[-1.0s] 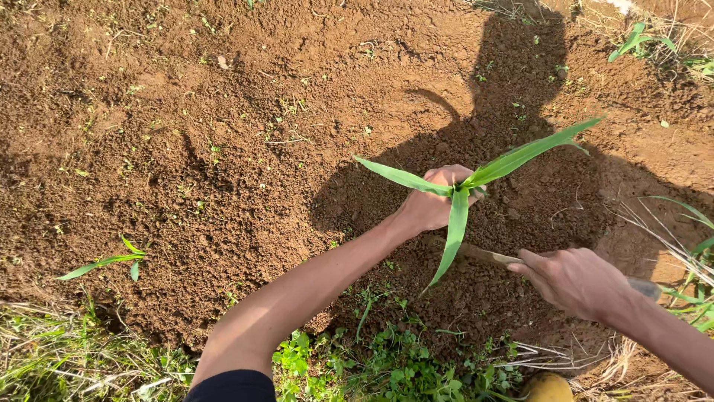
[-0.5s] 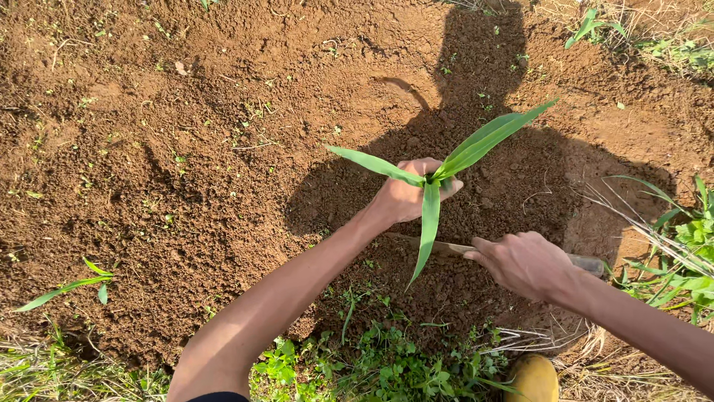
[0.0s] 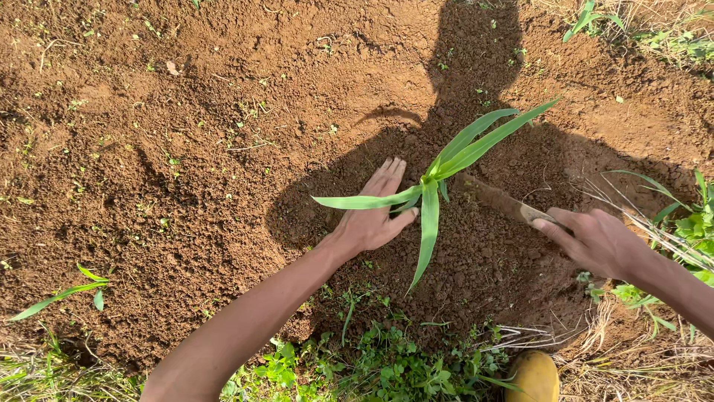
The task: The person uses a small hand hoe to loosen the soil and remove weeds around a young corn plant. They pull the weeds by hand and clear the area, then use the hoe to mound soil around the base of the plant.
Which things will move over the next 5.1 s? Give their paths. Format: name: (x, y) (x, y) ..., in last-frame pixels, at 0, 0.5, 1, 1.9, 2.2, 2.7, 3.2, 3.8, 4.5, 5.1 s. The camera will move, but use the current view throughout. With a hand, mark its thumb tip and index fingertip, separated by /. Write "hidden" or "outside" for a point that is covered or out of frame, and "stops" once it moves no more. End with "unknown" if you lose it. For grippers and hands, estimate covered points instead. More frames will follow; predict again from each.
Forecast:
machete-like hand hoe with soil-covered blade: (535, 217) (517, 195) (504, 195) (520, 248) (523, 244) (538, 246) (516, 243) (524, 262) (553, 278) (506, 247)
left hand: (416, 208)/(402, 159) (442, 239)/(405, 168) (440, 253)/(412, 174) (469, 310)/(478, 258) (475, 305)/(475, 237) (454, 308)/(450, 248) (430, 282)/(387, 227) (445, 345)/(460, 304) (449, 355)/(457, 313) (449, 347)/(475, 320)
right hand: (542, 228)/(545, 239) (521, 200)/(524, 224) (519, 205)/(519, 204) (527, 264)/(525, 273) (531, 261)/(535, 267) (550, 261)/(553, 267) (528, 257)/(538, 264) (533, 272)/(549, 274) (565, 291)/(578, 297) (517, 248)/(538, 252)

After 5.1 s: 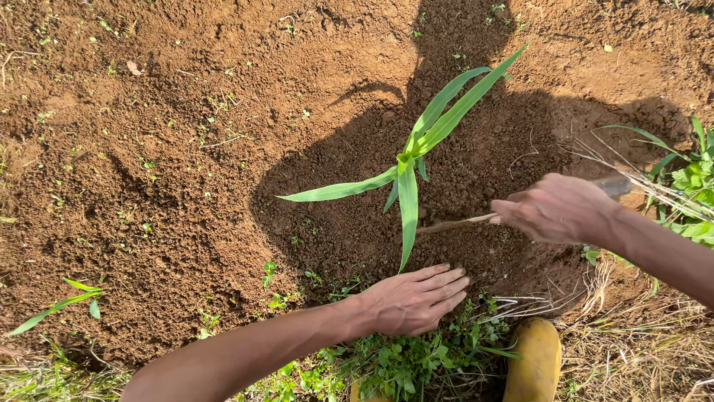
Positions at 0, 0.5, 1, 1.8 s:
machete-like hand hoe with soil-covered blade: (494, 217) (536, 174) (495, 192) (503, 230)
left hand: (441, 323)/(466, 294) (379, 217)/(365, 186) (409, 230)/(364, 177) (399, 272)/(381, 216)
right hand: (505, 217)/(528, 219) (546, 185)/(556, 193) (509, 207)/(511, 215) (514, 244)/(527, 248)

